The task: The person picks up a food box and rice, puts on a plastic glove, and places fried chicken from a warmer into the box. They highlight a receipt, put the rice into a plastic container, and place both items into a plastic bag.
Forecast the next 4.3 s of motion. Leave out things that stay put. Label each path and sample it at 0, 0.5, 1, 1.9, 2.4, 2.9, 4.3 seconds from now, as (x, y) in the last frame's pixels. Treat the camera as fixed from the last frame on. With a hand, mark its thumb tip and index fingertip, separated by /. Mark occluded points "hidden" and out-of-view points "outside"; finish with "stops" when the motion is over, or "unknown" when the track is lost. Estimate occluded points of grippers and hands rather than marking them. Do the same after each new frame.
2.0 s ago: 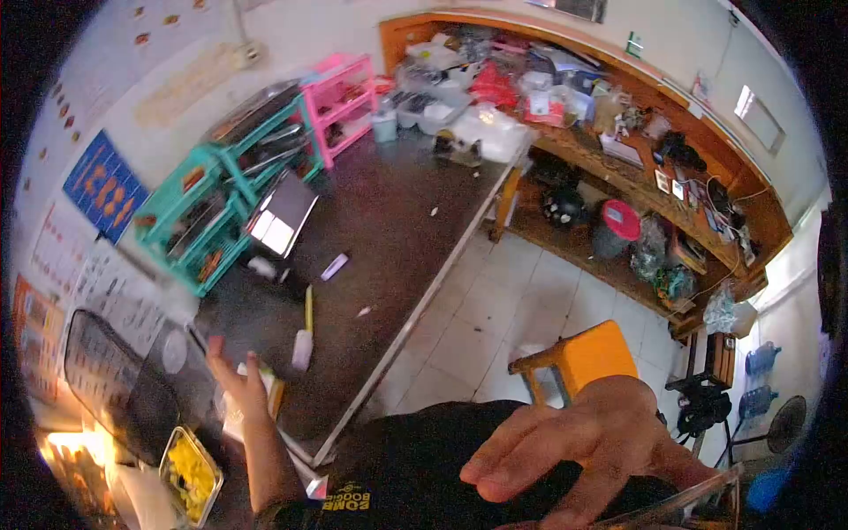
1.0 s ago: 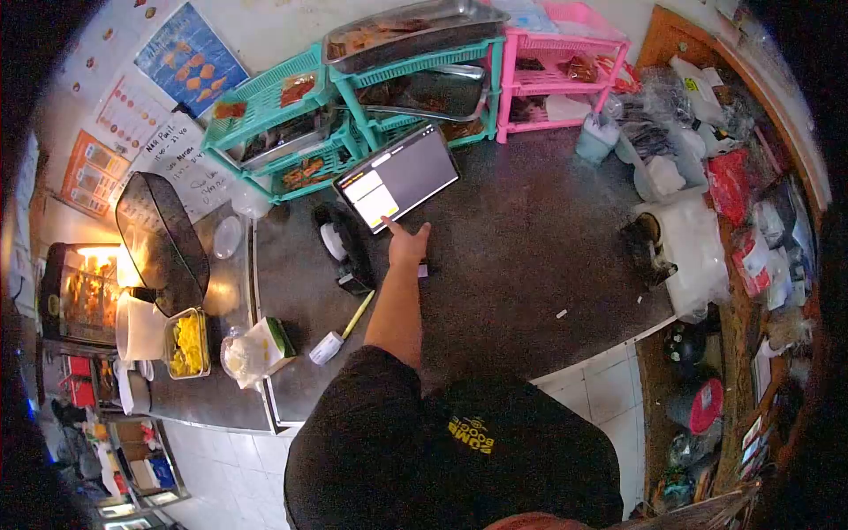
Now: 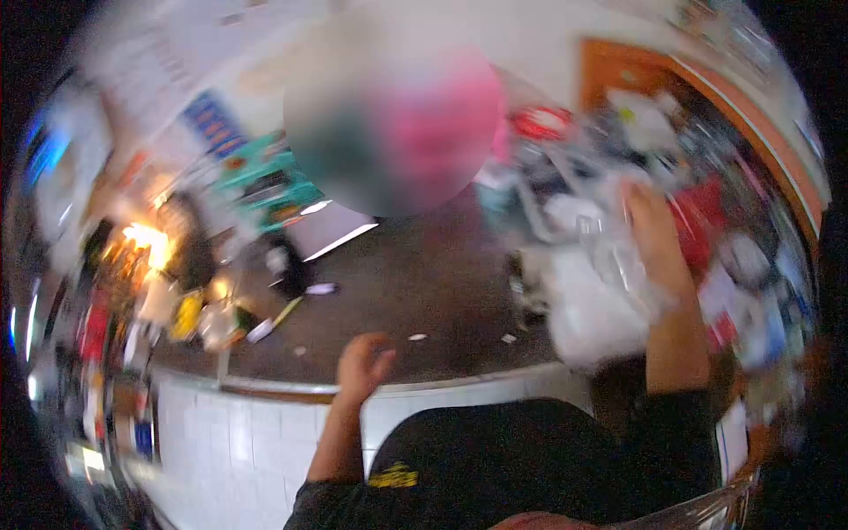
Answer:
clear plastic bag: (616, 252) (264, 394) (189, 442) (208, 462) (208, 456) (246, 462) (232, 477)
left hand: (392, 356)/(385, 337) (230, 403)/(235, 394) (195, 472)/(210, 445) (198, 476)/(198, 469) (200, 478)/(198, 478) (209, 459)/(225, 453) (209, 487)/(211, 487)
right hand: (626, 183)/(616, 196) (263, 311)/(265, 321) (164, 378)/(165, 381) (170, 461)/(181, 463) (173, 436)/(174, 426) (224, 460)/(238, 459) (240, 463)/(242, 457)

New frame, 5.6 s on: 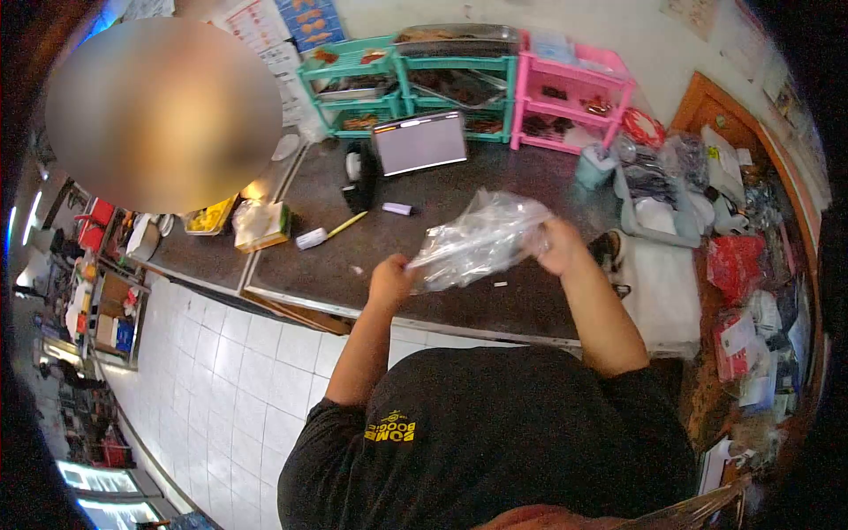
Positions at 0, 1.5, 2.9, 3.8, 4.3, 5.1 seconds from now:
clear plastic bag: (477, 241) (527, 253) (547, 236) stops
thin clear plastic glove: hidden hidden (648, 215) (671, 187) (702, 175) (748, 117)
left hand: (413, 270)/(405, 266) (506, 269)/(506, 247) (543, 242)/(539, 223) (525, 243)/(521, 224) (525, 244)/(522, 225) (503, 241)/(498, 218)
right hand: (529, 230)/(522, 224) (569, 247)/(568, 249) (661, 202)/(662, 202) (690, 182)/(691, 182) (712, 173)/(713, 174) (737, 126)/(739, 128)

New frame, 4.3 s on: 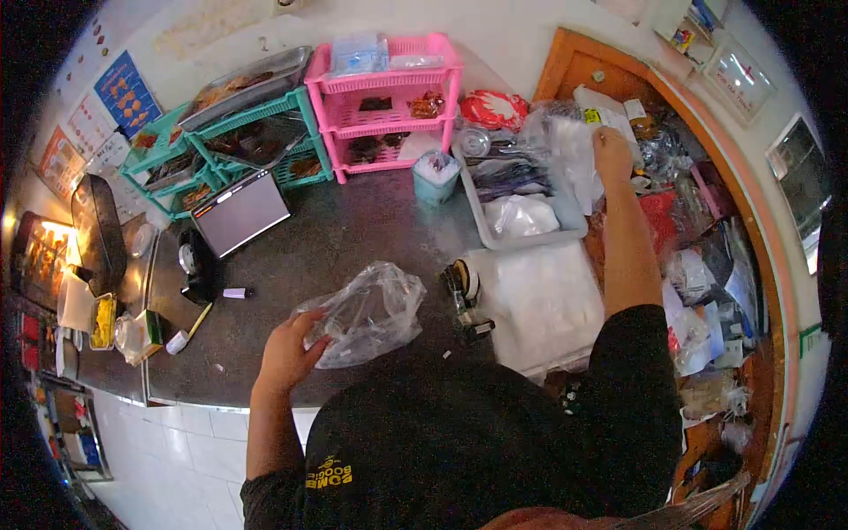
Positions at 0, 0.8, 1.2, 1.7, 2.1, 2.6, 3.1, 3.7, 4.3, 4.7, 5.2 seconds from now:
clear plastic bag: (367, 315) (347, 333) (347, 325) (330, 321) (330, 321) (330, 321) (330, 321) (330, 321) (349, 340) (327, 348) (328, 362)
white printed cardboard food box: (142, 335) (142, 335) (142, 335) (142, 335) (142, 340) (137, 326) (282, 300) (343, 331) (338, 332) (321, 339) (322, 363)
clear plastic container of rice: (127, 335) (127, 335) (127, 335) (127, 335) (130, 329) (126, 320) (269, 289) (341, 321) (335, 326) (340, 329) (331, 343)
thin clear plastic glove: (574, 156) (630, 73) (352, 320) hidden hidden hidden hidden hidden hidden hidden hidden
left hand: (325, 338)/(319, 314) (287, 354)/(276, 330) (198, 395)/(185, 377) (117, 351)/(116, 350) (119, 333)/(120, 328) (110, 330)/(116, 323) (244, 289)/(254, 284) (308, 341)/(299, 334) (300, 350)/(307, 348) (283, 338)/(282, 341) (298, 363)/(305, 360)
right hand: (587, 150)/(589, 151) (610, 93)/(614, 94) (363, 337)/(372, 330) (177, 333)/(186, 328) (131, 317)/(157, 314) (130, 307)/(151, 302) (290, 256)/(297, 272) (348, 308)/(351, 272) (340, 334)/(325, 304) (348, 341)/(332, 311) (339, 356)/(320, 326)

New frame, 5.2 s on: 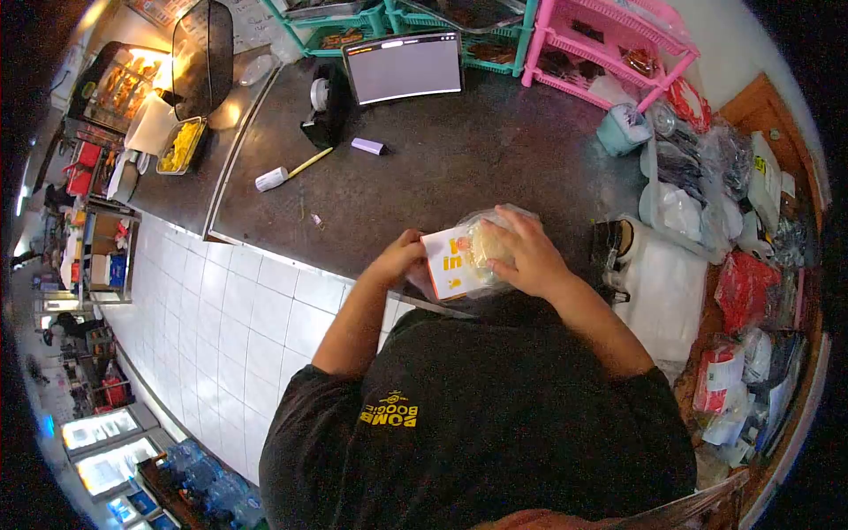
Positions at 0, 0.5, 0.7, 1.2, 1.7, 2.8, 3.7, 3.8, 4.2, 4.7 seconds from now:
clear plastic bag: (470, 261) (463, 280) (465, 269) (462, 239) (465, 244) (452, 255) (449, 278) (436, 277) (403, 254) (383, 233)
white printed cardboard food box: (461, 260) (461, 273) (463, 280) (464, 249) (461, 255) (444, 247) (445, 282) (439, 287) (418, 246) (402, 252)
clear plastic container of rice: (490, 244) (487, 252) (492, 266) (495, 244) (490, 245) (477, 237) (425, 236) (419, 236) (394, 236) (381, 228)
left hand: (424, 247)/(430, 247) (426, 278)/(421, 269) (421, 261)/(415, 257) (421, 241)/(408, 236) (417, 242)/(413, 236) (389, 271)/(377, 252) (441, 223)/(442, 224) (417, 221)/(420, 222) (310, 244)/(308, 214) (257, 241)/(279, 187)
right hand: (495, 261)/(490, 221) (465, 263)/(449, 219) (456, 275)/(445, 245) (474, 236)/(481, 194) (486, 272)/(484, 217) (458, 319)/(455, 293) (447, 283)/(463, 239) (454, 285)/(467, 243) (506, 261)/(507, 258) (551, 222)/(555, 207)

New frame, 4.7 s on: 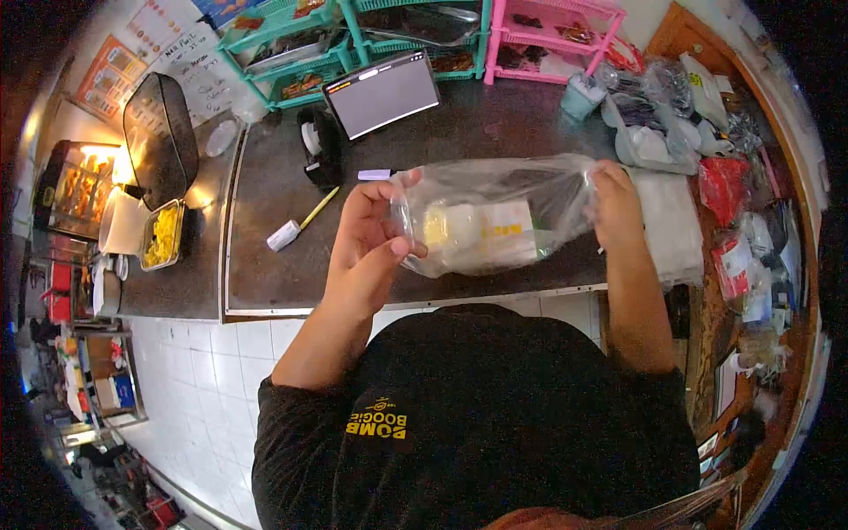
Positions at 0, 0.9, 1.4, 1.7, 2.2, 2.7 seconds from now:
clear plastic bag: (490, 216) (454, 253) (500, 243) (501, 245) (493, 253) (512, 275)
white printed cardboard food box: (493, 236) (449, 265) (479, 272) (474, 269) (468, 275) (474, 251)
clear plastic container of rice: (452, 229) (447, 254) hidden hidden hidden (491, 248)
left hand: (404, 242)/(399, 188) (444, 221)/(467, 160) (490, 270)/(499, 247) (492, 260)/(498, 241) (498, 253)/(505, 233) (464, 208)/(489, 232)
right hand: (590, 175)/(586, 165) (531, 221)/(500, 176) (531, 209)/(530, 163) (503, 286)/(509, 221) (479, 260)/(480, 231) (495, 262)/(497, 260)

